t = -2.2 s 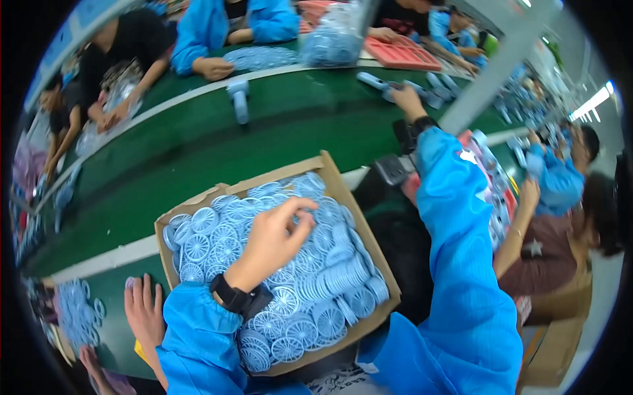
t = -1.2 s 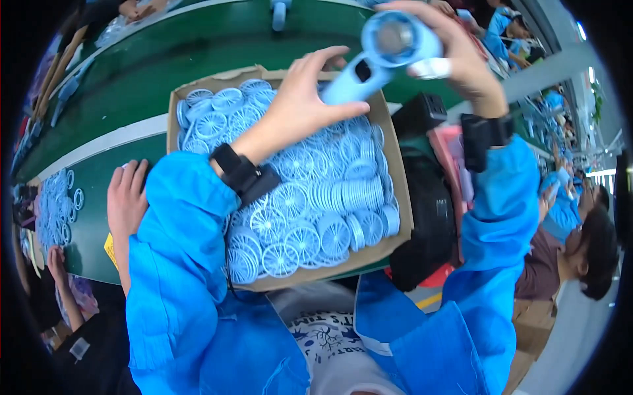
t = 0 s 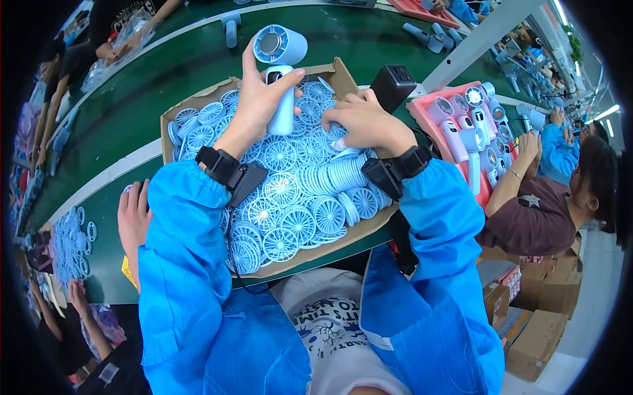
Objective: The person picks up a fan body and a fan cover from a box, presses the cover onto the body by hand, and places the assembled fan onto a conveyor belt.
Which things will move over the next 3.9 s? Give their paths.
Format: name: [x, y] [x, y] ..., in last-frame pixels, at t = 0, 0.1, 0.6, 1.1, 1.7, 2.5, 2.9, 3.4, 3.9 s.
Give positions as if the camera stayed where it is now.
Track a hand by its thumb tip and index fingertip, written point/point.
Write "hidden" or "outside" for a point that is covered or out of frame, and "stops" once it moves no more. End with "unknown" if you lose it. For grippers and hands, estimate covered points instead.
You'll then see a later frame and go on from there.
light blue handheld fan body: [280, 77] [280, 78] [298, 87] [286, 88] [292, 106] [286, 113] [282, 117] [290, 107] [287, 112]
round blue spoked fan cover: hidden hidden [340, 86] [328, 79] [330, 78] [311, 84] [298, 83] [299, 81] [297, 88]
left hand: [305, 75]/[264, 39] [305, 77]/[265, 40] [333, 93]/[281, 32] [323, 89]/[260, 38] [277, 57]/[316, 93] [280, 63]/[318, 111] [274, 62]/[306, 116] [304, 67]/[320, 78] [314, 92]/[313, 64]
right hand: [341, 141]/[332, 128] [338, 137]/[332, 123] [348, 89]/[350, 67] [328, 99]/[335, 67] [333, 100]/[340, 61] [328, 105]/[328, 75] [327, 99]/[321, 70] [325, 89]/[326, 52] [325, 85]/[320, 61]

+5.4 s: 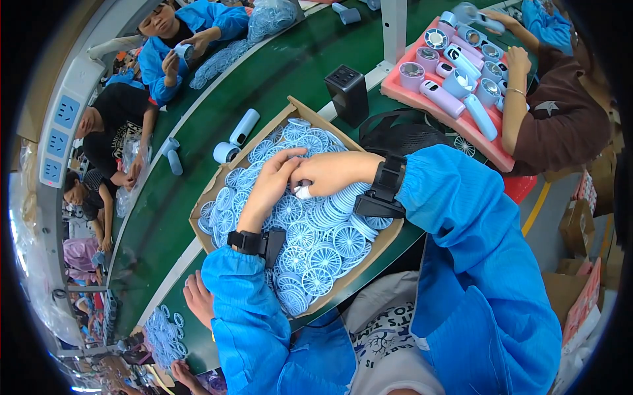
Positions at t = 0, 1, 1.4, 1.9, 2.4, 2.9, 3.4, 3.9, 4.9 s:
light blue handheld fan body: hidden [298, 36] [304, 41] [302, 39] [255, 156] [252, 159] [243, 154] [242, 156] [288, 156]
round blue spoked fan cover: hidden hidden hidden hidden hidden [297, 146] [286, 124] [284, 135] [276, 128]
left hand: [295, 158]/[306, 150] [298, 162]/[308, 154] [303, 166]/[313, 158] [307, 160]/[314, 151] [259, 135]/[225, 126] [248, 135]/[221, 136] [273, 142]/[206, 123] [267, 141]/[208, 121] [293, 153]/[255, 117]
right hand: [302, 198]/[296, 192] [278, 103]/[266, 104] [324, 45]/[319, 34] [311, 40]/[317, 41] [310, 177]/[289, 159] [307, 150]/[295, 145] [285, 133]/[276, 124] [296, 112]/[277, 125] [292, 148]/[270, 127]

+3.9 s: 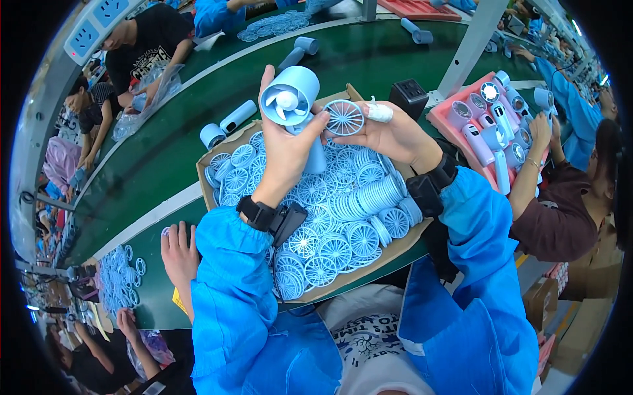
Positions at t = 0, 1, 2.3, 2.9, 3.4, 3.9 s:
light blue handheld fan body: [300, 118] [335, 139] [323, 126] [293, 125] [300, 125] [326, 138]
round blue spoked fan cover: [343, 118] [336, 108] [338, 112] [332, 111] [343, 104] [331, 112]
left hand: [326, 116]/[270, 70] [337, 138]/[315, 88] [335, 124]/[297, 83] [324, 122]/[260, 88] [326, 119]/[271, 88] [331, 138]/[313, 90]
right hand: [366, 101]/[339, 105] [341, 132]/[334, 104] [350, 116]/[343, 95] [339, 136]/[334, 105] [340, 132]/[340, 94] [344, 136]/[331, 105]

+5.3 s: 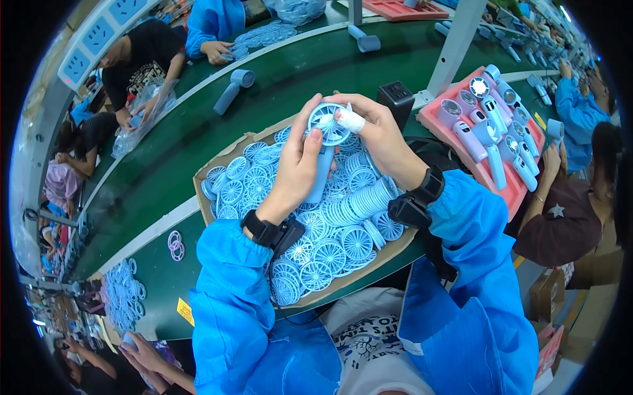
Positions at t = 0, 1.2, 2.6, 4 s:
light blue handheld fan body: [322, 150] [262, 119] hidden hidden
light blue handheld fan body: [364, 39] [354, 41] [276, 130] [283, 131]
round blue spoked fan cover: [329, 123] [247, 127] hidden hidden
left hand: [318, 127]/[319, 99] [319, 134]/[326, 126] [299, 114]/[255, 86] [313, 124]/[256, 93]
right hand: [336, 118]/[324, 98] [374, 52]/[358, 36] [338, 150]/[322, 140] [326, 131]/[312, 103]

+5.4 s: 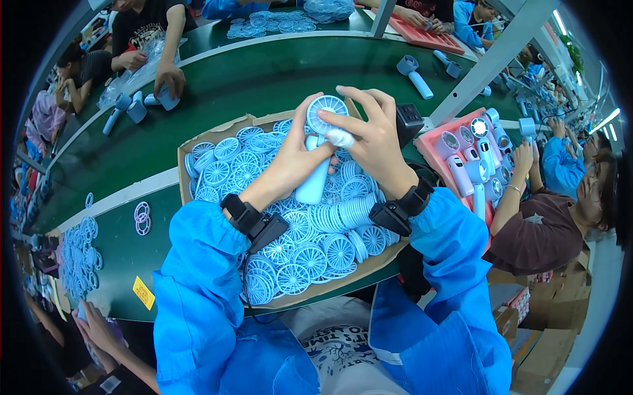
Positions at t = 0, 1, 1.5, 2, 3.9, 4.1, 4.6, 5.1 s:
light blue handheld fan body: [318, 147] [327, 148] [278, 96] [251, 110] stops
light blue handheld fan body: [414, 76] [414, 76] [414, 76] [399, 72] [304, 129] [305, 130] [307, 131] [311, 141]
round blue spoked fan cover: [327, 115] [363, 127] [250, 93] [252, 112] stops
left hand: [335, 148]/[321, 99] [344, 145]/[331, 97] [287, 106]/[261, 89] [318, 129]/[325, 118] [307, 114]/[274, 83] unknown
right hand: [336, 131]/[327, 105] [346, 116]/[329, 105] [405, 73]/[386, 69] [402, 87]/[409, 75] [344, 180]/[319, 167] [344, 179]/[322, 165] [336, 162]/[324, 155] [332, 128]/[328, 119]

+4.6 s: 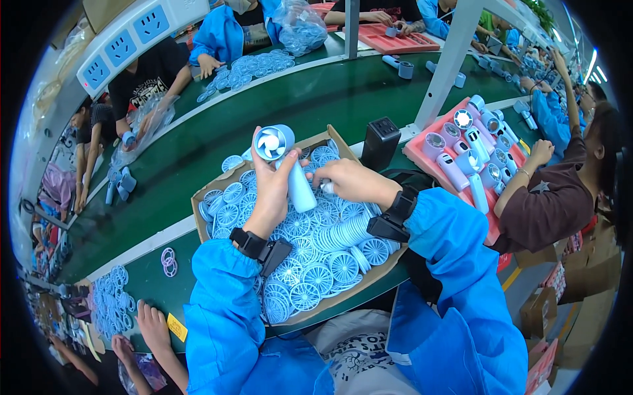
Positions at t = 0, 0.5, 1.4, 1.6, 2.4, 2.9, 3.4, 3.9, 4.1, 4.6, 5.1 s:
light blue handheld fan body: [288, 167] [294, 175] [279, 168] [282, 169] [310, 177] [310, 177] [309, 179] [309, 180] [312, 178] [315, 182] [306, 188]
round blue spoked fan cover: hidden [317, 165] [307, 151] [307, 150] [307, 151] [308, 153] [308, 153] [312, 153] [315, 152] [321, 157] [316, 161]
left hand: [297, 153]/[263, 130] [315, 171]/[286, 141] [301, 160]/[260, 133] [303, 161]/[264, 135] [311, 175]/[289, 134] [312, 175]/[290, 135] [313, 174]/[293, 135] [319, 167]/[297, 128] [316, 162]/[300, 125] [316, 163]/[309, 131] [327, 175]/[310, 137]
right hand: [331, 187]/[319, 183] [316, 158]/[312, 151] [318, 167]/[308, 144] [315, 171]/[304, 145] [319, 172]/[306, 148] [321, 171]/[306, 151] [321, 173]/[305, 155] [315, 163]/[306, 131] [319, 161]/[309, 128] [329, 147]/[314, 138] [322, 152]/[309, 141]

